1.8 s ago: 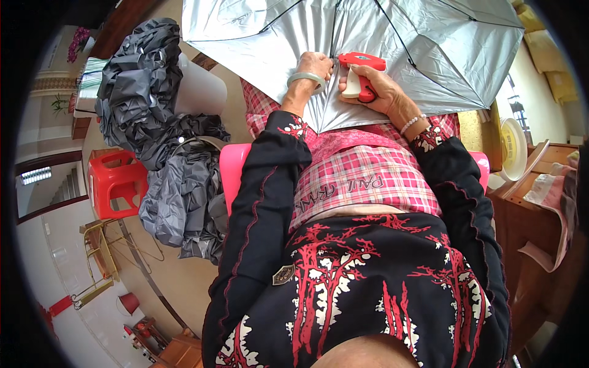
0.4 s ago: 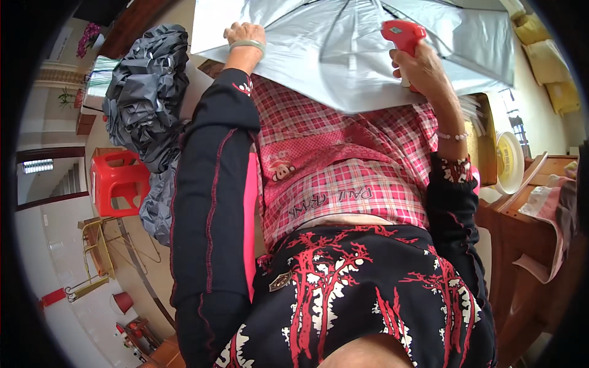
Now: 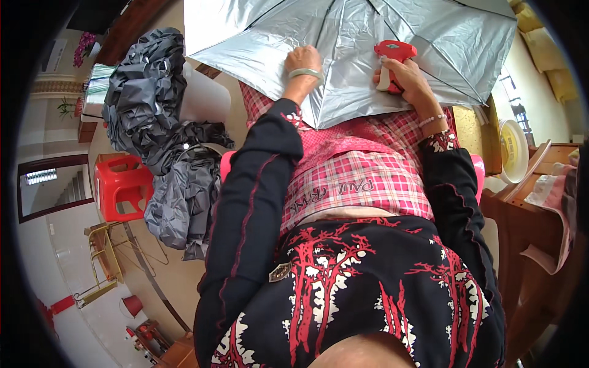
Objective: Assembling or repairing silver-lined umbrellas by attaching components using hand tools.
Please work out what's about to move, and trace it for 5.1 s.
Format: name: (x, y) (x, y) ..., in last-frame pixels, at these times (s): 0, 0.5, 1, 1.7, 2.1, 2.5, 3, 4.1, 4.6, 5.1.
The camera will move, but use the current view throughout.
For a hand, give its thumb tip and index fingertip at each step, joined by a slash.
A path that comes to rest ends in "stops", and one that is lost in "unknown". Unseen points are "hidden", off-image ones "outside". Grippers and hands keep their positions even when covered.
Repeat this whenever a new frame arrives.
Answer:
open silver-lined umbrella: (348, 44) (350, 39) (346, 42) (346, 44) (346, 43) (346, 43) (353, 34) (346, 30) (345, 39) (347, 38)
red tagging gun: (394, 61) (375, 64) (357, 71) (362, 79) (360, 78) (357, 77) (357, 75) (386, 64) (366, 80) (371, 81)
left hand: (314, 55)/(308, 58) (329, 58)/(328, 62) (330, 68)/(331, 68) (333, 72)/(335, 76) (333, 73)/(335, 77) (334, 75)/(336, 79) (333, 74)/(335, 79) (348, 68)/(340, 71) (337, 75)/(342, 80) (340, 73)/(343, 79)
right hand: (385, 59)/(382, 63) (365, 65)/(363, 67) (345, 73)/(345, 76) (355, 72)/(347, 75) (353, 73)/(345, 76) (348, 73)/(341, 77) (344, 75)/(342, 81) (377, 67)/(376, 68) (355, 84)/(353, 86) (366, 76)/(356, 79)

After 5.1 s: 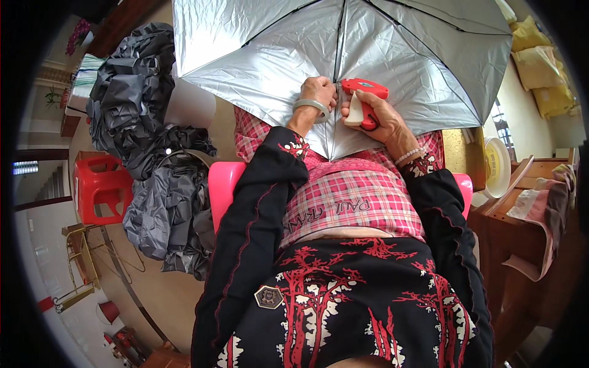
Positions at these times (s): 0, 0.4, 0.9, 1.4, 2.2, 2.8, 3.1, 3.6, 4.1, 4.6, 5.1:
open silver-lined umbrella: (342, 51) (342, 48) (342, 46) (344, 48) (334, 42) (327, 41) (323, 50) (324, 56) (324, 57) (328, 57) (329, 56)
red tagging gun: (364, 97) (361, 96) (362, 96) (360, 92) (390, 74) (384, 84) (373, 85) (348, 83) (347, 94) stops
left hand: (331, 86)/(334, 93) (330, 85)/(334, 91) (333, 84)/(334, 91) (333, 86)/(335, 91) (266, 52)/(263, 52) (322, 72)/(320, 73) (305, 69)/(302, 72) (303, 76)/(300, 79) (318, 91)/(313, 92) (322, 85)/(325, 92) (324, 88)/(327, 94)
right hand: (359, 91)/(348, 93) (358, 91)/(347, 93) (355, 92)/(344, 94) (351, 92)/(345, 97) (387, 79)/(396, 75) (373, 87)/(373, 90) (362, 91)/(365, 95) (336, 86)/(334, 89) (337, 92)/(332, 95) (347, 89)/(337, 93) (343, 91)/(334, 95)

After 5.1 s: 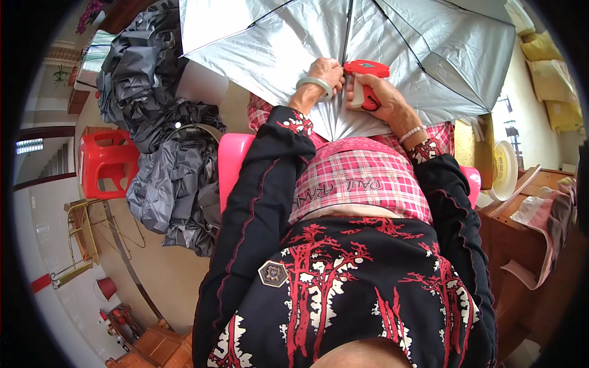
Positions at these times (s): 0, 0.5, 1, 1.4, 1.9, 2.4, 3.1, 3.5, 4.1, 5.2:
open silver-lined umbrella: (348, 40) (348, 32) (354, 24) (351, 27) (349, 36) (349, 39) (349, 39) (347, 39) (348, 39) (344, 28)
red tagging gun: (366, 78) (374, 63) (400, 59) (421, 67) (379, 71) (371, 75) (375, 77) (376, 77) (370, 75) (419, 57)
left hand: (341, 70)/(343, 77) (329, 62)/(328, 67) (301, 34)/(297, 35) (321, 50)/(318, 53) (344, 64)/(348, 72) (343, 67)/(346, 74) (347, 64)/(350, 72) (344, 65)/(348, 71) (345, 66)/(349, 72) (312, 41)/(308, 41)
right hand: (360, 74)/(351, 78) (365, 65)/(358, 68) (392, 60)/(387, 62) (410, 63)/(406, 67) (371, 71)/(369, 76) (361, 74)/(357, 77) (370, 72)/(360, 76) (370, 72)/(360, 75) (363, 74)/(356, 78) (411, 63)/(417, 63)

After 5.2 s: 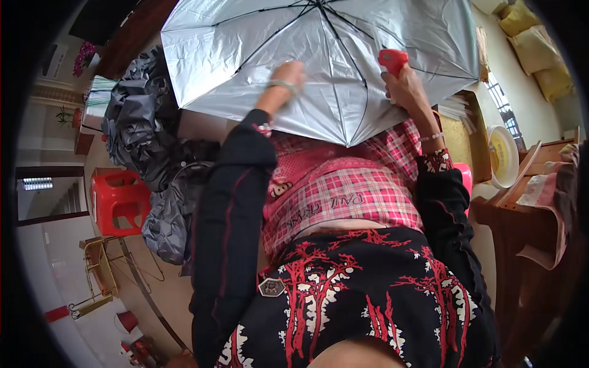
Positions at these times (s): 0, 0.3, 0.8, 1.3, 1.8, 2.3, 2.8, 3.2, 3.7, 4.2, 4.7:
open silver-lined umbrella: (320, 53) (326, 71) (316, 70) (320, 72) (320, 68) (320, 66) (321, 66) (321, 68) (317, 69) (318, 68) (321, 62)
red tagging gun: (393, 67) (391, 71) (397, 71) (385, 75) (348, 92) (352, 96) (351, 95) stops
left hand: (293, 72)/(290, 73) (357, 82)/(346, 81) (279, 64)/(276, 67) (314, 88)/(318, 93) (322, 91)/(322, 98) (324, 91)/(329, 98) stops
right hand: (385, 76)/(392, 73) (382, 77)/(384, 81) (386, 76)/(387, 82) (373, 84)/(375, 86) (338, 95)/(338, 98) (347, 92)/(338, 95) (345, 94)/(337, 97) (343, 95)/(335, 98) (344, 94)/(336, 96) (343, 96)/(336, 99) (338, 98)/(335, 102)

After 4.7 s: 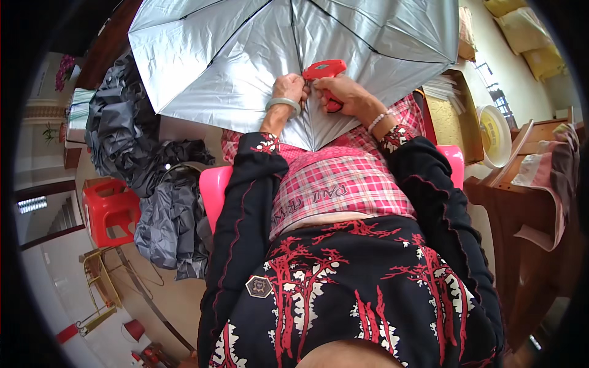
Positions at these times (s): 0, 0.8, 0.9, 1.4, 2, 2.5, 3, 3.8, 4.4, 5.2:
open silver-lined umbrella: (296, 48) (297, 42) (297, 44) (301, 51) (301, 54) (300, 55) (301, 53) (301, 55) (302, 47) (305, 36)
red tagging gun: (326, 78) (339, 57) (341, 56) (346, 73) (331, 74) (332, 79) (334, 78) (332, 79) (332, 76) (356, 49)
left hand: (301, 79)/(306, 86) (243, 62)/(236, 62) (259, 66)/(254, 66) (292, 71)/(291, 74) (299, 76)/(300, 80) (300, 79)/(306, 85) (308, 78)/(309, 82) (308, 80)/(311, 79) (308, 79)/(310, 81) (278, 59)/(274, 57)
right hand: (317, 83)/(313, 88) (333, 67)/(341, 69) (333, 68)/(337, 70) (339, 76)/(336, 79) (322, 78)/(321, 82) (322, 78)/(318, 83) (329, 77)/(321, 84) (326, 80)/(320, 84) (323, 78)/(321, 84) (347, 55)/(346, 58)

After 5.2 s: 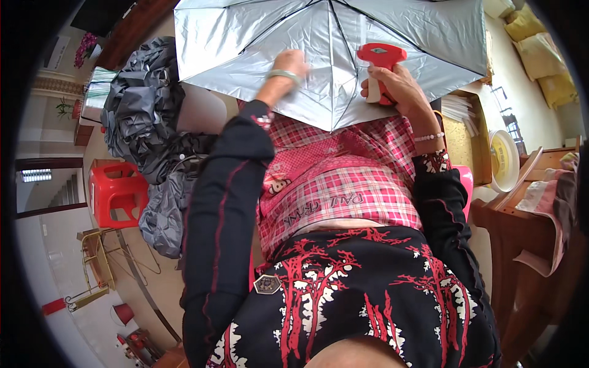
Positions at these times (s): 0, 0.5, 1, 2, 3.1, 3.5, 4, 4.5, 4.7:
open silver-lined umbrella: (331, 46) (322, 53) (318, 59) (325, 59) (327, 57) (329, 59) (327, 57) (326, 52) (327, 48)
red tagging gun: (381, 64) (384, 80) (378, 79) (356, 78) (360, 85) (357, 85) stops
left hand: (304, 65)/(299, 63) (322, 70)/(314, 66) (305, 69)/(302, 70) (318, 80)/(317, 87) (332, 76)/(336, 83) stops
right hand: (372, 69)/(370, 72) (375, 78)/(370, 79) (371, 80)/(366, 82) (345, 80)/(345, 85) (350, 82)/(344, 86) (348, 83)/(343, 86) (352, 81)/(343, 87) (347, 85)/(342, 90) (345, 84)/(340, 87)

